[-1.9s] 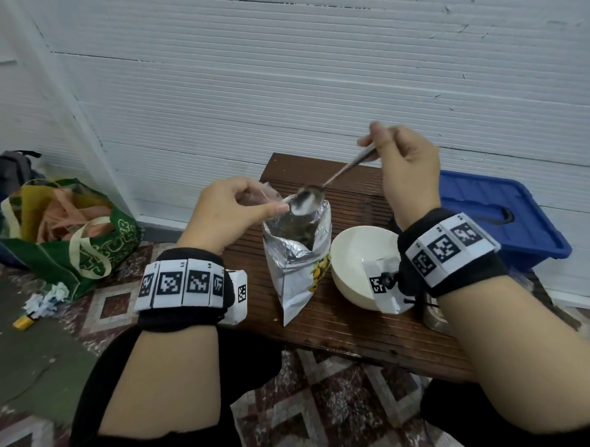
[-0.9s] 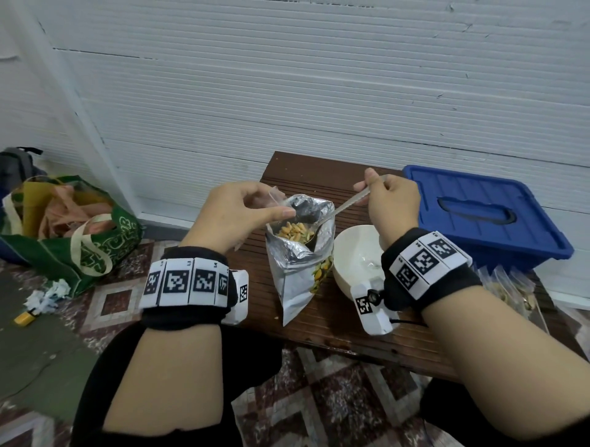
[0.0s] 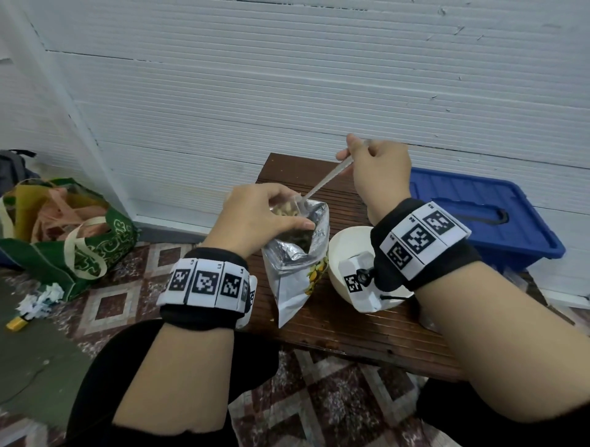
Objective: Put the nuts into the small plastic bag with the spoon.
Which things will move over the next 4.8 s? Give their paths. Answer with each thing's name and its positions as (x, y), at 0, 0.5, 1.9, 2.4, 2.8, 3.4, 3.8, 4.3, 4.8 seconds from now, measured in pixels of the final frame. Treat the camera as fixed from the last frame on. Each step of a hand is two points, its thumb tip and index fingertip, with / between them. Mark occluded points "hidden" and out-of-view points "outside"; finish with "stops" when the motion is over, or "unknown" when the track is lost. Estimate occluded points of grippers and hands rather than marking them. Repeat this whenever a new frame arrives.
metal spoon: (324, 181) (348, 166) (353, 188) (331, 178) (325, 158) (323, 205) stops
small clear plastic bag: (284, 210) (261, 199) (266, 204) (285, 209) (285, 200) (277, 187) (342, 198) (446, 249) (487, 267)
left hand: (319, 227)/(305, 202) (287, 197)/(275, 192) (292, 213)/(283, 199) (310, 227)/(294, 193) (310, 212)/(293, 198) (297, 178)/(291, 167) (363, 191)/(356, 174) (462, 274)/(448, 224) (490, 291)/(483, 263)
right hand: (351, 132)/(336, 159) (397, 117)/(375, 140) (397, 149)/(376, 169) (365, 127)/(345, 153) (345, 100)/(332, 126) (312, 193)/(321, 223) (391, 165)/(372, 198) (460, 220)/(453, 245) (494, 242)/(498, 257)

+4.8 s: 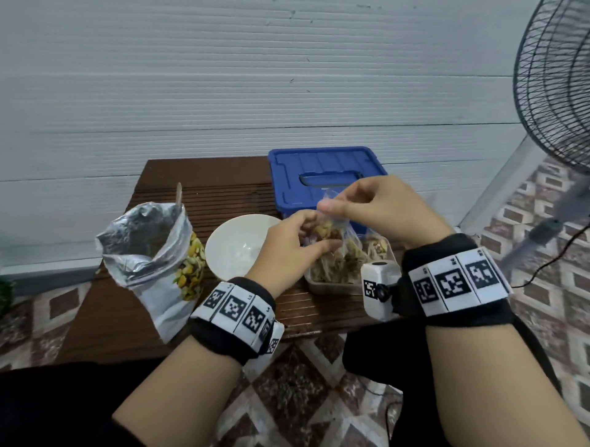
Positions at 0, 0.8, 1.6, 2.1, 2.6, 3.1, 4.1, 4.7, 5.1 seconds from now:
small clear plastic bag: (328, 226) (365, 238) hidden hidden hidden hidden hidden hidden hidden
small clear plastic bag: hidden hidden hidden (257, 255) (264, 254) (262, 240) (257, 254) (255, 242) (255, 242)
left hand: (338, 246)/(329, 223) (308, 247)/(299, 234) (243, 247)/(245, 230) (233, 245)/(236, 229) (253, 260)/(245, 231) (250, 243)/(245, 229) (275, 290)/(271, 222) (276, 270)/(264, 220) (277, 277)/(264, 223)
right hand: (318, 203)/(334, 214) (359, 226)/(360, 237) (265, 233)/(266, 229) (275, 262)/(268, 253) (262, 244)/(262, 248) (271, 235)/(277, 231) (268, 246)/(263, 244) (270, 231)/(266, 240) (262, 229)/(267, 239)

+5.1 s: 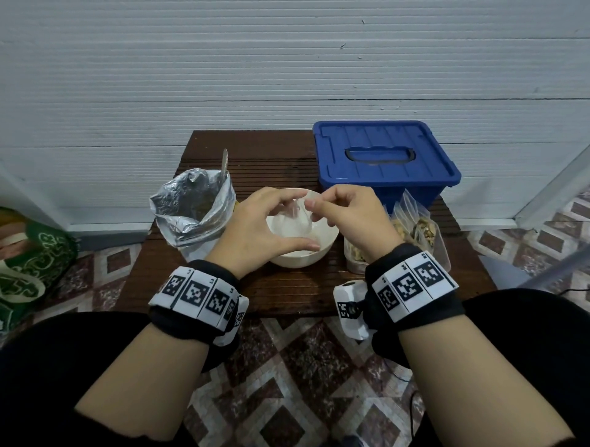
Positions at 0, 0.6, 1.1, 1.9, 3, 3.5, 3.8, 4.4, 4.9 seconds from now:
metal spoon: (224, 168) (224, 168) (224, 168) hidden (230, 149) (211, 103) (216, 155) (225, 185) (250, 160)
small clear plastic bag: (298, 214) (299, 211) (168, 145) (162, 182) (177, 187) (152, 175) (146, 185) (149, 193) (145, 194)
left hand: (318, 251)/(308, 195) (317, 230)/(301, 196) (200, 147)/(170, 127) (191, 173)/(171, 167) (201, 205)/(188, 176) (180, 176)/(164, 173) (178, 189)/(172, 177) (179, 192)/(174, 181) (173, 197)/(169, 182)
right hand: (306, 201)/(311, 211) (312, 187)/(310, 206) (244, 160)/(249, 161) (205, 173)/(215, 183) (258, 110)/(258, 118) (238, 57)/(236, 68) (223, 119)/(226, 133) (224, 161)/(231, 174) (280, 124)/(275, 133)

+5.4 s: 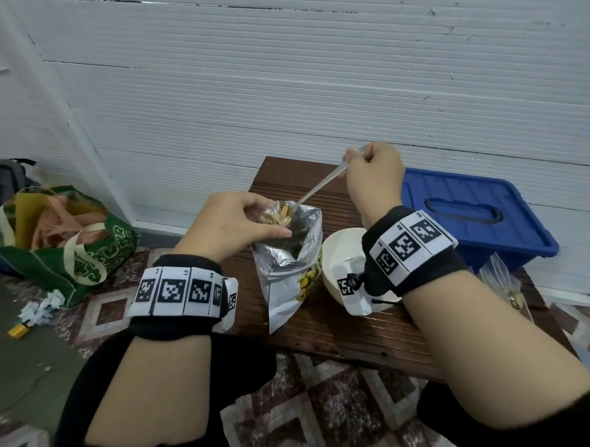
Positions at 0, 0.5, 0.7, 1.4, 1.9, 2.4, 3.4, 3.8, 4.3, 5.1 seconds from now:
metal spoon: (320, 186) (321, 158) (339, 144) (304, 235) (327, 215) (348, 181) (325, 154) (336, 183) (309, 218) (307, 210)
small clear plastic bag: (271, 217) (267, 202) (257, 204) (252, 219) (250, 216) (263, 218) (264, 200) (259, 194) (272, 196) (388, 227)
left hand: (292, 234)/(280, 207) (296, 215)/(279, 206) (286, 211)/(271, 206) (285, 223)/(278, 209) (283, 222)/(276, 205) (284, 231)/(276, 208) (289, 205)/(273, 198) (273, 184)/(266, 176) (286, 178)/(281, 166) (415, 251)/(392, 191)
right hand: (353, 150)/(354, 164) (345, 118)/(346, 130) (385, 107)/(379, 118) (299, 219)/(304, 228) (359, 183)/(353, 197) (387, 149)/(388, 162) (359, 118)/(356, 127) (373, 149)/(374, 166) (320, 186)/(319, 199) (397, 196)/(391, 208)

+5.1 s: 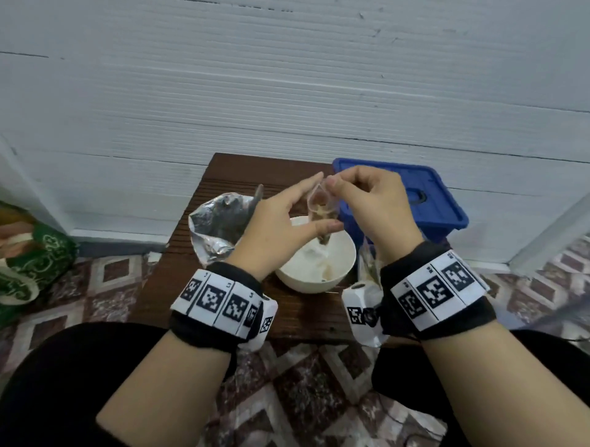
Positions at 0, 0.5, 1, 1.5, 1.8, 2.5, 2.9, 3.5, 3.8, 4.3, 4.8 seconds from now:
small clear plastic bag: (323, 208) (364, 257) (405, 251) (465, 255) (464, 268) (443, 272) hidden hidden hidden hidden hidden
small clear plastic bag: hidden hidden hidden hidden hidden hidden hidden (308, 257) (308, 256) (326, 241) (320, 233)
left hand: (344, 227)/(325, 175) (381, 268)/(367, 245) (378, 280)/(358, 239) (360, 264)/(349, 241) (358, 263)/(348, 242) (348, 259)/(340, 241) (310, 251)/(307, 230) (291, 252)/(289, 216) (293, 250)/(289, 215) (306, 239)/(286, 211) (322, 234)/(311, 209)
right hand: (328, 179)/(324, 190) (366, 230)/(374, 246) (412, 225)/(415, 244) (485, 230)/(482, 242) (478, 249)/(475, 263) (438, 246)/(441, 253) (346, 243)/(346, 240) (315, 253)/(305, 232) (313, 247)/(310, 237) (338, 228)/(333, 224) (331, 239)/(329, 241)

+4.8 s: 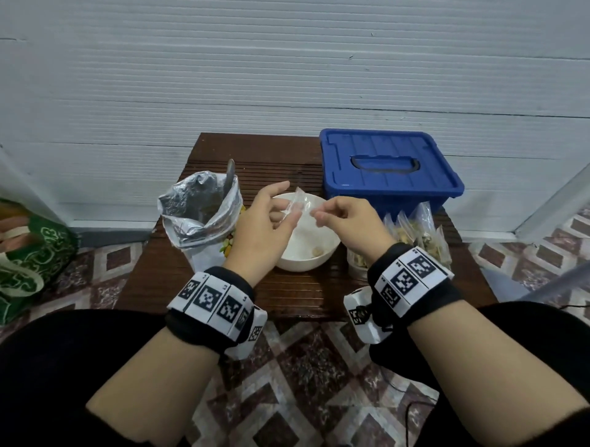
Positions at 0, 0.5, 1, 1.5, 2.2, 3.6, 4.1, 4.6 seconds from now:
metal spoon: (229, 178) (229, 178) (229, 178) (229, 178) (229, 178) (228, 192) (238, 192) (258, 155)
small clear plastic bag: (299, 208) (306, 214) (301, 216) (318, 206) (311, 208) (159, 178) (148, 174) (163, 195)
left hand: (301, 210)/(289, 184) (318, 242)/(306, 185) (312, 242)/(307, 193) (286, 217)/(286, 198) (323, 235)/(308, 192) (193, 186)/(171, 168) (183, 180)/(166, 160) (184, 211)/(175, 175)
right hand: (312, 215)/(310, 216) (312, 222)/(309, 225) (304, 210)/(309, 221) (326, 200)/(334, 212) (315, 197)/(324, 216) (213, 176)/(223, 187) (241, 161)/(242, 180) (280, 122)/(271, 132)

